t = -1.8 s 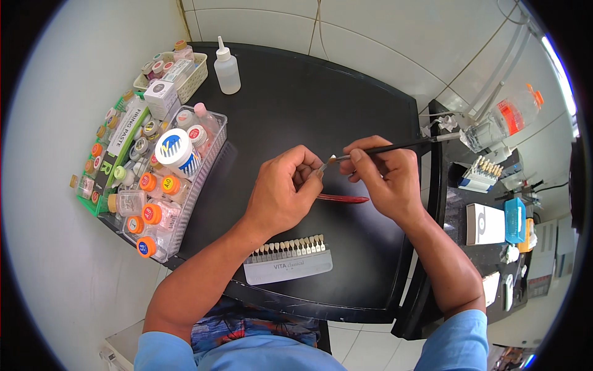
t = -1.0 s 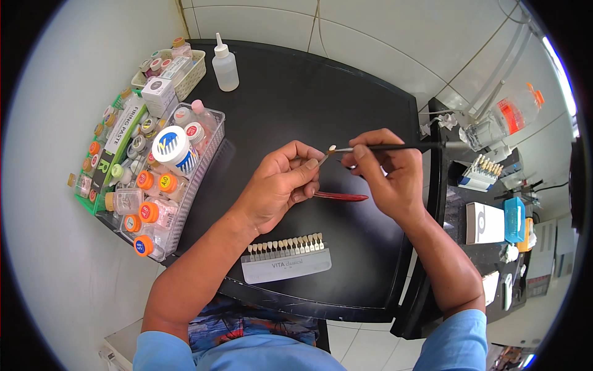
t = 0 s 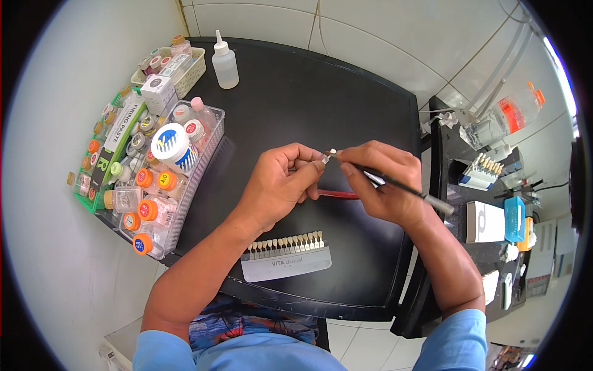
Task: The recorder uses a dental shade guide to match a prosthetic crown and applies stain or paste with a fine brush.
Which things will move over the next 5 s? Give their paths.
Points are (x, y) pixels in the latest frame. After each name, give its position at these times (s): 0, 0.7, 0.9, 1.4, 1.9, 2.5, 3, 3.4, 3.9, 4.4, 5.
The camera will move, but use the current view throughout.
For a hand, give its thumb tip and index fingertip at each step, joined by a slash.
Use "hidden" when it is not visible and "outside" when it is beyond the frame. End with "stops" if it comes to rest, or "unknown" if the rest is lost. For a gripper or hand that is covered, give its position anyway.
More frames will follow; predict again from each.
fine black-handled brush: (389, 181) (386, 184) (396, 134) (390, 133) (390, 129) (403, 130) (394, 133) (391, 146) (371, 179) (367, 183) (326, 257)
tooth shade tab: (327, 159) (327, 161) (327, 161) (329, 166) (330, 166) (332, 168) (330, 170) (293, 139) (237, 237) (242, 237) (247, 238)
left hand: (322, 164)/(325, 164) (322, 165)/(324, 166) (317, 171)/(318, 163) (315, 177)/(318, 171) (316, 176)/(320, 170) (323, 174)/(322, 173) (322, 175)/(321, 175) (290, 162)/(287, 158) (237, 248)/(231, 231) (242, 245)/(239, 220) (246, 250)/(245, 221)
right hand: (348, 161)/(347, 155) (351, 167)/(348, 165) (359, 145)/(361, 150) (355, 141)/(357, 147) (354, 140)/(358, 146) (361, 137)/(363, 142) (360, 139)/(362, 145) (361, 140)/(352, 135) (339, 169)/(333, 164) (334, 176)/(329, 171) (313, 269)/(299, 228)

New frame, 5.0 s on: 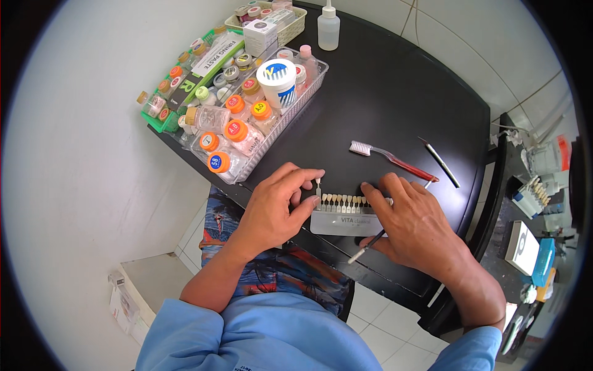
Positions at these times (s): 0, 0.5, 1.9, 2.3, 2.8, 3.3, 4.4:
left hand: (313, 202)/(322, 172) (316, 215)/(321, 175) (320, 245)/(322, 175) (321, 244)/(321, 176) (321, 247)/(320, 177) (324, 185)/(321, 178) (316, 182)/(317, 177)

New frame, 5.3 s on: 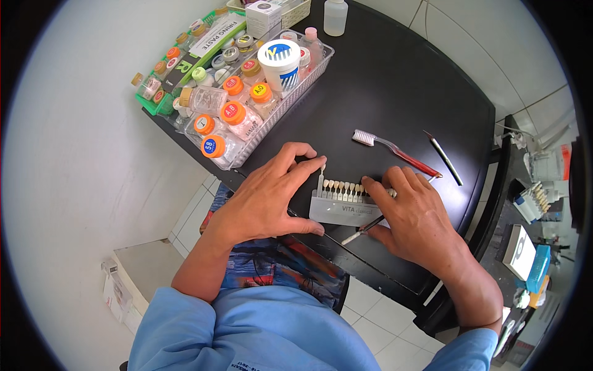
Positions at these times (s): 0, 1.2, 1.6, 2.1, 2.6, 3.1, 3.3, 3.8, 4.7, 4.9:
tooth shade tab: (325, 188) (325, 188) (323, 189) (327, 190) (328, 159) (318, 157) (322, 165) (323, 152) stops
left hand: (316, 232)/(323, 161) (318, 224)/(319, 176) (319, 189)/(321, 177) (320, 185)/(321, 178) (320, 148)/(320, 146) (317, 144)/(320, 138) (318, 148)/(321, 140) (325, 160)/(318, 132) (329, 165)/(322, 152) (325, 155)/(323, 156)

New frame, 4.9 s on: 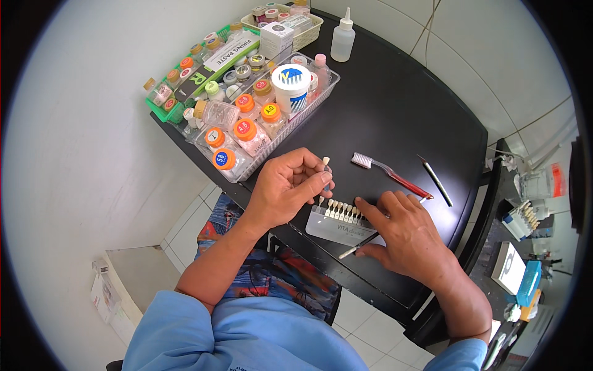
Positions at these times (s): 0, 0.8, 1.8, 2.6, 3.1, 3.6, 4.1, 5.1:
fine black-handled brush: (380, 232) (406, 194) (413, 203) (420, 205) (416, 212) (411, 172) (411, 195) (423, 185)
tooth shade tab: (326, 171) (330, 167) (342, 184) (344, 187) (345, 186) (344, 182) (342, 186) (329, 172)
left hand: (326, 174)/(323, 175) (324, 178)/(328, 167) (336, 191)/(335, 190) (336, 194)/(336, 191) (336, 196)/(336, 191) (330, 183)/(333, 177) (326, 181)/(326, 179) (317, 168)/(320, 169)
right hand: (362, 254)/(364, 202) (397, 206)/(387, 174) (390, 197)/(386, 185) (392, 196)/(390, 186) (391, 198)/(389, 189) (407, 178)/(410, 167) (397, 194)/(403, 183) (408, 185)/(412, 177)

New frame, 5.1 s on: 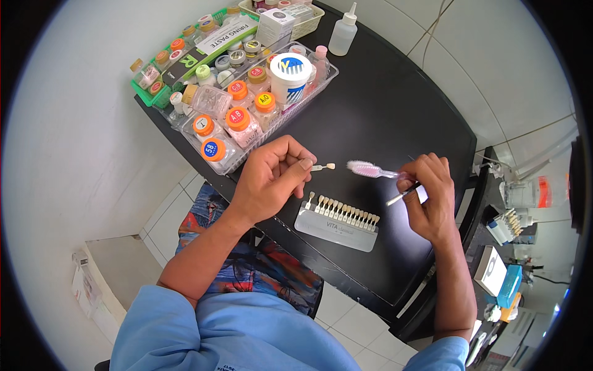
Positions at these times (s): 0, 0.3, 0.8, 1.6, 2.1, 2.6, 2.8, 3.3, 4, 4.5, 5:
fine black-handled brush: (414, 186) (393, 196) (390, 191) (390, 229) (377, 238) (377, 239) (378, 234) (416, 197) (361, 186) (353, 190) (349, 195)
tooth shade tab: (320, 167) (319, 168) (320, 170) (335, 200) (336, 204) (336, 204) (339, 201) (369, 191) (322, 192) (318, 197) (317, 198)
red toothbrush: (394, 174) (374, 187) (374, 183) (382, 161) stops
left hand: (309, 162)/(310, 164) (307, 160)/(311, 164) (310, 161)/(312, 167) (326, 194)/(323, 181) (325, 198)/(325, 185) (327, 200)/(327, 188) (326, 193)/(329, 190) (311, 214)/(308, 179) (303, 233)/(311, 194) (303, 233)/(307, 196) (302, 233)/(304, 199)
right hand: (399, 185)/(403, 177) (384, 194)/(382, 181) (386, 190)/(384, 180) (352, 214)/(362, 186) (346, 216)/(349, 206) (346, 217)/(348, 207) (348, 214)/(351, 204) (383, 188)/(381, 178) (334, 183)/(333, 175) (333, 188)/(331, 177) (333, 191)/(328, 182)

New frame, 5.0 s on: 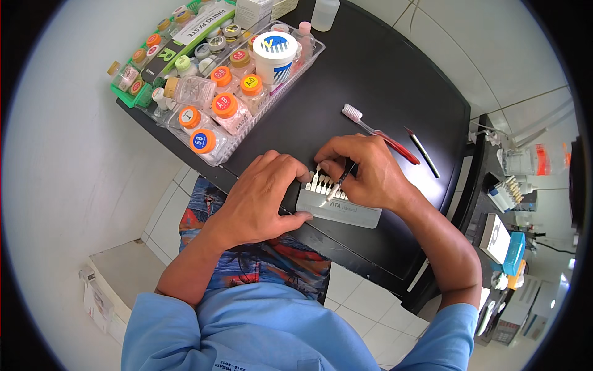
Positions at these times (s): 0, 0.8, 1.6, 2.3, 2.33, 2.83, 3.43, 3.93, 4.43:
fine black-handled brush: (347, 173) (346, 175) (341, 180) (348, 171) (348, 171) (379, 136) (369, 141) (407, 110) (390, 124)
tooth shade tab: (316, 178) (314, 183) (315, 183) (318, 182) (318, 183) (342, 132) (336, 152) stops
left hand: (303, 215)/(302, 181) (305, 214)/(303, 181) (304, 216)/(304, 180) (304, 216)/(306, 182) (304, 216)/(307, 181) (302, 218)/(318, 172) (301, 216)/(312, 165) (302, 216)/(309, 173) (300, 216)/(309, 173)
right hand: (331, 169)/(324, 161) (335, 179)/(325, 172) (332, 189)/(333, 177) (336, 180)/(334, 173) (336, 178)/(334, 171) (357, 127)/(359, 127) (354, 145)/(358, 141) (410, 122)/(405, 117) (398, 134)/(400, 125)

